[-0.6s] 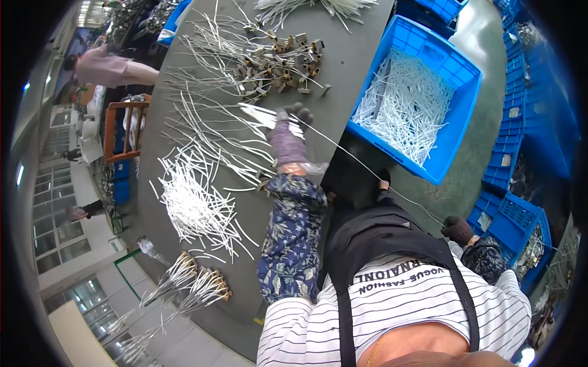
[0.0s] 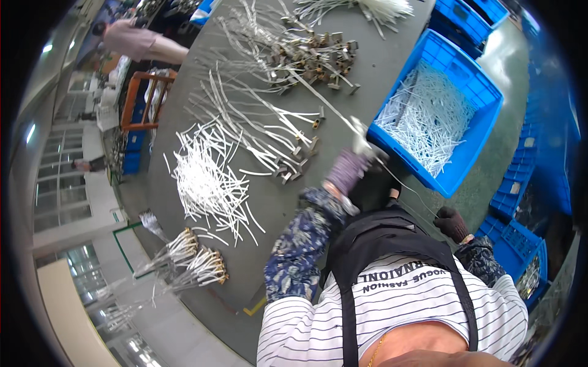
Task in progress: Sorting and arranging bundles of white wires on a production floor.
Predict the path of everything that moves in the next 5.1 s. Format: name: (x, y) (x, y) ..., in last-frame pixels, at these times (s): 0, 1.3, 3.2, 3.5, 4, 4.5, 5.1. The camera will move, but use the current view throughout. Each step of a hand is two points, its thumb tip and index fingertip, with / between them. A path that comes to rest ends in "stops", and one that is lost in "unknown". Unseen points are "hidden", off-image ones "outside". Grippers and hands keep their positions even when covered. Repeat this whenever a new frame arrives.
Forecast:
bunch of short white sleeves: (362, 139) (299, 111) (316, 114) (271, 100) (305, 131) (272, 137) (261, 130)
long thin wire with metal end: hidden hidden (384, 165) (383, 169) (375, 196) (379, 191) (376, 191)
left hand: (359, 136)/(369, 145) (315, 104)/(323, 105) (328, 109)/(343, 109) (285, 90)/(294, 90) (330, 127)/(338, 127) (285, 132)/(288, 129) (279, 122)/(287, 121)
right hand: (436, 223)/(439, 222) (445, 249)/(449, 248) (443, 232)/(445, 233) (446, 237)/(449, 236) (443, 231)/(445, 230) (452, 230)/(453, 229) (448, 234)/(451, 233)

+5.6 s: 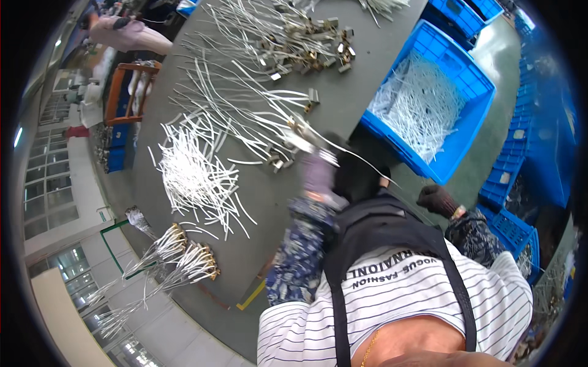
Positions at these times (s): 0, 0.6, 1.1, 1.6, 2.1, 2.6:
bunch of short white sleeves: (304, 140) (240, 130) (325, 108) (278, 88) (351, 122) (287, 126)
long thin wire with metal end: hidden hidden (339, 84) (387, 155) (367, 139) (235, 94)
left hand: (329, 142)/(332, 147) (250, 132)/(251, 139) (333, 104)/(346, 105) (290, 78)/(298, 76) (366, 127)/(372, 133) (300, 126)/(300, 132)
right hand: (419, 202)/(424, 202) (328, 107)/(335, 82) (371, 135)/(375, 134) (446, 224)/(447, 226) (432, 208)/(433, 212) (325, 143)/(323, 129)

